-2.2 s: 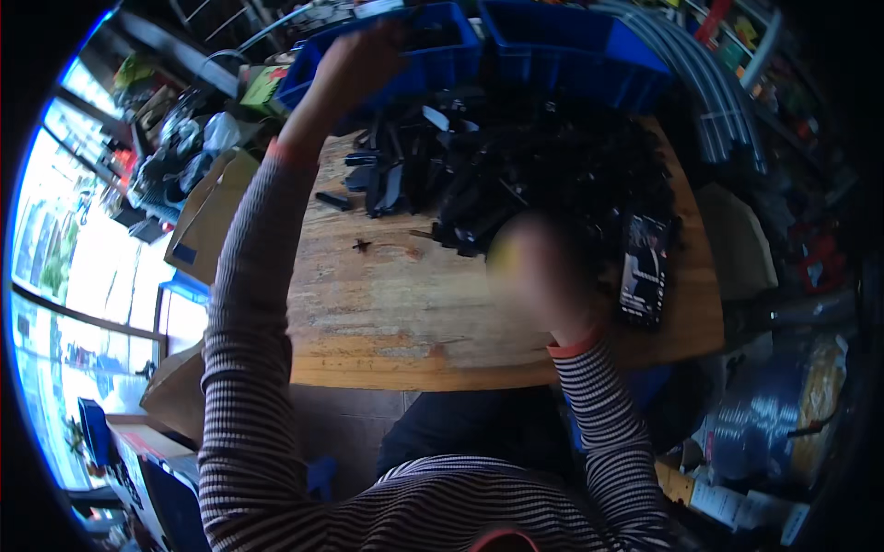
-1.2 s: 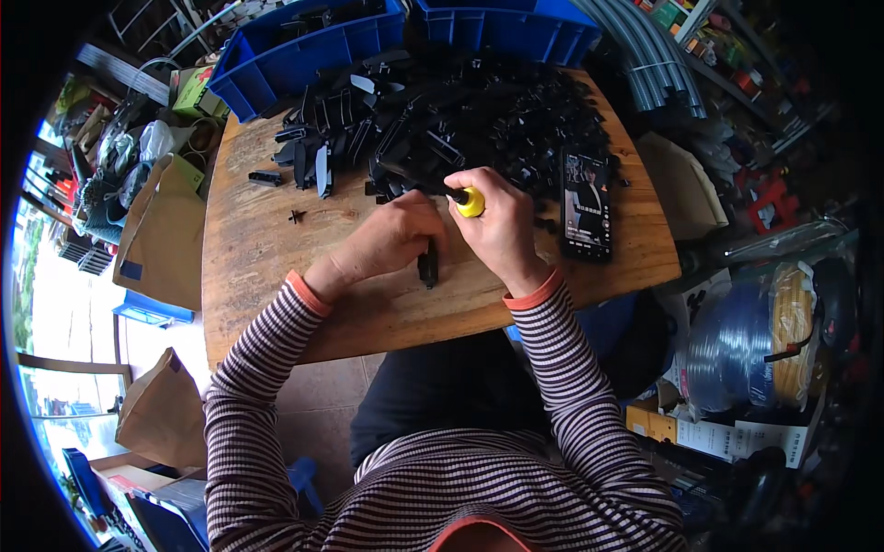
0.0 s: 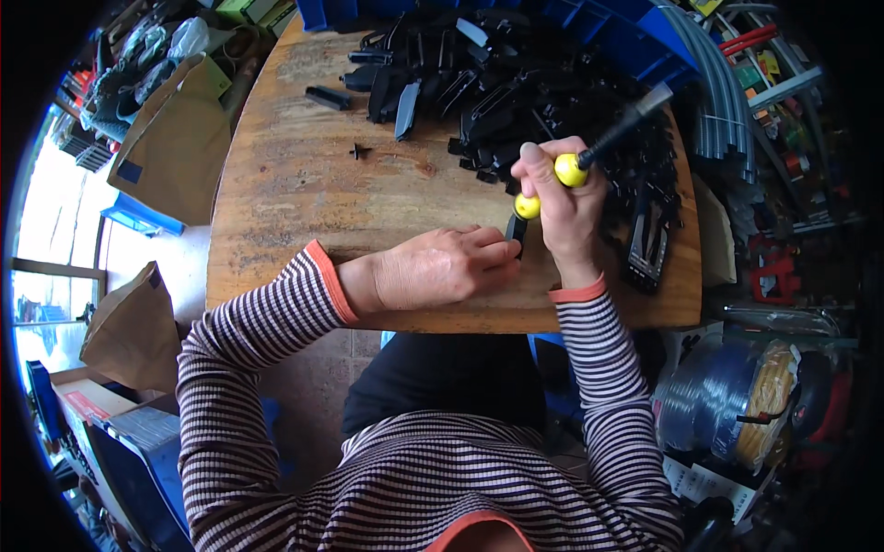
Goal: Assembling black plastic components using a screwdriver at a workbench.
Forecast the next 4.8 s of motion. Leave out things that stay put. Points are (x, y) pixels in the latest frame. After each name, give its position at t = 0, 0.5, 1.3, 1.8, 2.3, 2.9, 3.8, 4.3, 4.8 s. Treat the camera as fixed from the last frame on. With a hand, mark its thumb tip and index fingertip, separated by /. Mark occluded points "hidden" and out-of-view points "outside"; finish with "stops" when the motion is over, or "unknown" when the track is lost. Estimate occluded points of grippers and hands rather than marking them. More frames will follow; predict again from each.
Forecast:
yellow-handled screwdriver: (577, 166) (526, 182) (570, 189) (553, 220) (519, 242) (603, 165) (597, 219) (596, 225) (576, 227)
black plastic housing: (514, 237) (444, 158) hidden hidden hidden hidden hidden hidden hidden
black plastic housing: hidden hidden hidden hidden hidden hidden (511, 246) (533, 255) (514, 244)
left hand: (478, 282)/(517, 266) (445, 187)/(453, 159) (486, 278)/(525, 259) (490, 294)/(522, 274) (490, 296)/(509, 279) (501, 273)/(521, 263) (494, 224)/(513, 207) (516, 245)/(546, 232) (492, 261)/(520, 247)
right hand: (521, 155)/(528, 161) (510, 190)/(524, 180) (543, 183)/(559, 182) (534, 217)/(542, 205) (528, 232)/(532, 219) (569, 164)/(579, 165) (565, 216)/(578, 217) (564, 219)/(578, 218) (549, 222)/(565, 215)

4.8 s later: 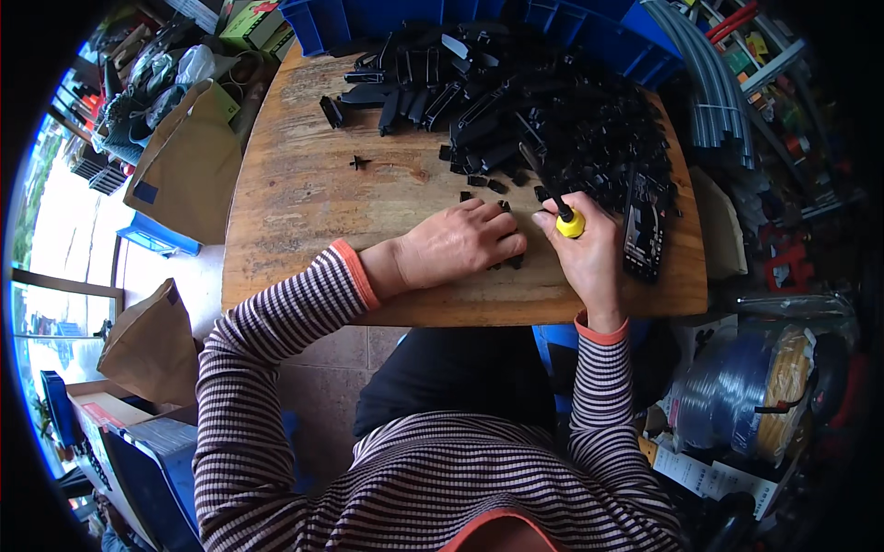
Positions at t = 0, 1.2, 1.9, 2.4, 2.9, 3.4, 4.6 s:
yellow-handled screwdriver: (566, 215) (559, 149) (475, 208) (454, 182) (517, 180) (560, 204) (644, 163)
black plastic housing: (508, 237) (497, 222) outside hidden hidden hidden hidden
black plastic housing: (331, 112) (331, 112) (331, 112) (319, 118) (397, 162) (498, 231) (503, 230)
left hand: (489, 255)/(515, 239) (490, 271)/(513, 257) outside (319, 123)/(309, 108) (464, 233)/(492, 219) (468, 282)/(504, 257) (482, 288)/(507, 262)
right hand: (540, 213)/(555, 205) (502, 138)/(504, 147) (468, 212)/(474, 201) (455, 189)/(458, 165) (502, 180)/(513, 156) (538, 202)/(548, 190) (554, 142)/(555, 151)

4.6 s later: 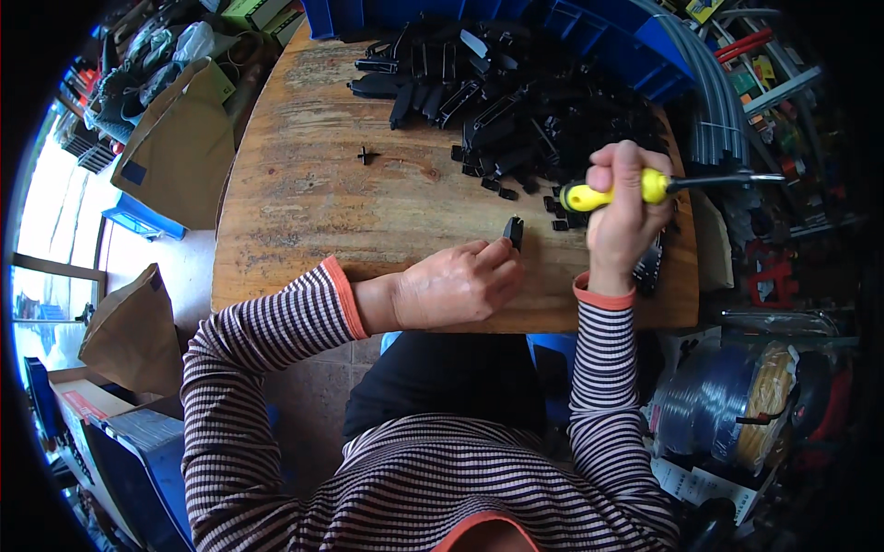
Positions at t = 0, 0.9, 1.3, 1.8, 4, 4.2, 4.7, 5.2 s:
yellow-handled screwdriver: (659, 185) (528, 170) (565, 172) (569, 213) (490, 181) (491, 179) (530, 179) (541, 189)
black plastic housing: hidden (463, 140) (456, 130) (497, 253) hidden hidden hidden hidden
black plastic housing: hidden hidden hidden hidden (448, 218) (452, 217) (474, 221) (496, 227)
black plastic housing: hidden hidden hidden hidden (417, 222) (435, 250) (471, 284) (475, 287)
left hand: (483, 294)/(510, 268) (464, 143)/(469, 123) (458, 132)/(465, 111) (485, 237)/(515, 224) (417, 239)/(414, 213) (432, 258)/(435, 225) (456, 291)/(480, 254) (459, 290)/(491, 264)
right hand: (573, 155)/(572, 163) (516, 181)/(534, 173) (541, 173)/(560, 170) (545, 210)/(556, 203) (480, 188)/(495, 180) (480, 186)/(496, 179) (509, 191)/(527, 192) (518, 201)/(524, 194)

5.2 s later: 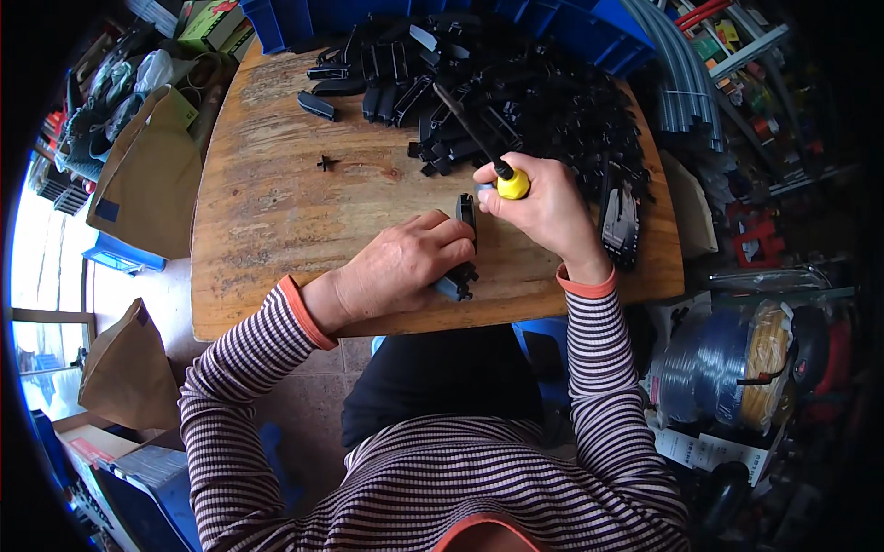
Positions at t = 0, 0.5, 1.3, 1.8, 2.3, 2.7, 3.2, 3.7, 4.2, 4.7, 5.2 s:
yellow-handled screwdriver: (507, 175) (487, 201) (495, 206) (560, 143) (538, 172) (506, 206) (526, 186) (526, 191) (489, 206) (518, 145) (533, 142)
black plastic housing: (466, 219) (464, 220) (463, 218) (466, 221) (391, 12) outside hidden hidden hidden hidden hidden
black plastic housing: (452, 283) (458, 294) (462, 295) (461, 296) (456, 265) hidden hidden hidden hidden hidden hidden
black plastic housing: (318, 105) (318, 105) (318, 105) (318, 105) (318, 105) (318, 105) (330, 103) (465, 223) (458, 222) (468, 225) (469, 223)
left hand: (435, 288)/(464, 258) (447, 289)/(469, 260) (456, 281)/(473, 257) (453, 286)/(469, 262) (447, 246)/(469, 227) outside (323, 121)/(333, 97) (450, 236)/(464, 206) (460, 279)/(474, 257) (453, 289)/(476, 262) (449, 271)/(479, 250)
right hand: (485, 191)/(491, 183) (474, 201)/(479, 193) (479, 207)/(477, 192) (484, 141)/(492, 149) (522, 177)/(529, 164) (502, 212)/(512, 195) (515, 186)/(524, 180) (502, 187)/(514, 178) (477, 205)/(486, 196) (497, 135)/(505, 142) (496, 130)/(502, 137)

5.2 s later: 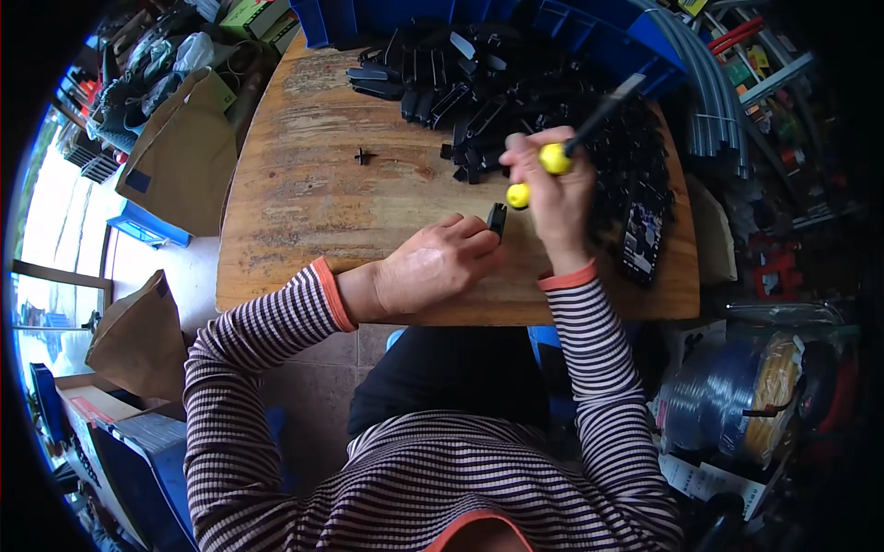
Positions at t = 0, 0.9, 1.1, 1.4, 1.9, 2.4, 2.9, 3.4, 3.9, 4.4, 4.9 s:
yellow-handled screwdriver: (561, 155) (585, 193) (586, 186) (547, 213) (531, 203) (594, 163) (522, 169) (551, 154) (538, 213) (522, 228) (515, 225)
black plastic housing: hidden (383, 91) (483, 241) (490, 232) (497, 231) (497, 226) (466, 170) hidden hidden hidden hidden
black plastic housing: hidden hidden hidden hidden hidden hidden hidden (389, 106) (501, 231) (508, 237) (506, 240)
left hand: (471, 272)/(502, 254) (383, 103)/(394, 94) (467, 232)/(481, 226) (481, 288)/(492, 274) (469, 300)/(484, 282) (483, 281)/(500, 266) (447, 178)/(455, 158) (388, 116)/(384, 100) (481, 277)/(494, 255) (498, 293)/(506, 273) (505, 298)/(512, 274)
right hand: (528, 140)/(533, 147) (550, 195)/(563, 191) (547, 186)/(558, 185) (525, 210)/(532, 201) (515, 193)/(522, 186) (555, 135)/(556, 142) (510, 172)/(524, 165) (537, 156)/(545, 155) (521, 206)/(533, 207) (517, 229)/(530, 215) (521, 227)/(528, 210)

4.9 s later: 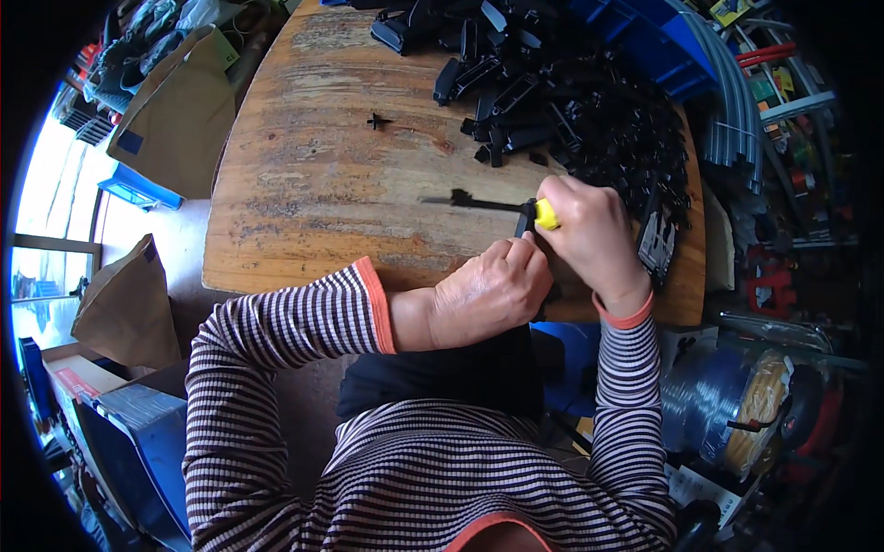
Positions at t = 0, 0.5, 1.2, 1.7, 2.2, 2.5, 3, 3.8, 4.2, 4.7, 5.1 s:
yellow-handled screwdriver: (537, 211) (530, 217) (597, 131) (527, 173) (534, 153) (572, 149) (573, 185) (571, 190) (552, 196) (545, 194) (628, 147)
black plastic housing: (525, 226) (524, 231) (529, 202) outside hidden hidden hidden hidden hidden hidden hidden
black plastic housing: hidden hidden hidden hidden (343, 54) (455, 88) (524, 214) (520, 207) (519, 216) (515, 208) (523, 211)
left hand: (519, 287)/(528, 262) (518, 293)/(528, 267) (495, 240)/(516, 221) outside (340, 60)/(355, 39) (435, 138)/(457, 117) (511, 221)/(517, 207) (504, 234)/(516, 213) (494, 253)/(525, 232) (486, 258)/(513, 241) (488, 259)/(523, 242)
right hand: (542, 214)/(553, 197) (532, 216)/(547, 207) (578, 129)/(585, 129) (522, 177)/(532, 163) (530, 149)/(546, 138) (552, 147)/(569, 142) (552, 180)/(566, 175) (547, 189)/(562, 183) (536, 193)/(546, 186) (534, 186)/(545, 185) (583, 118)/(585, 128)

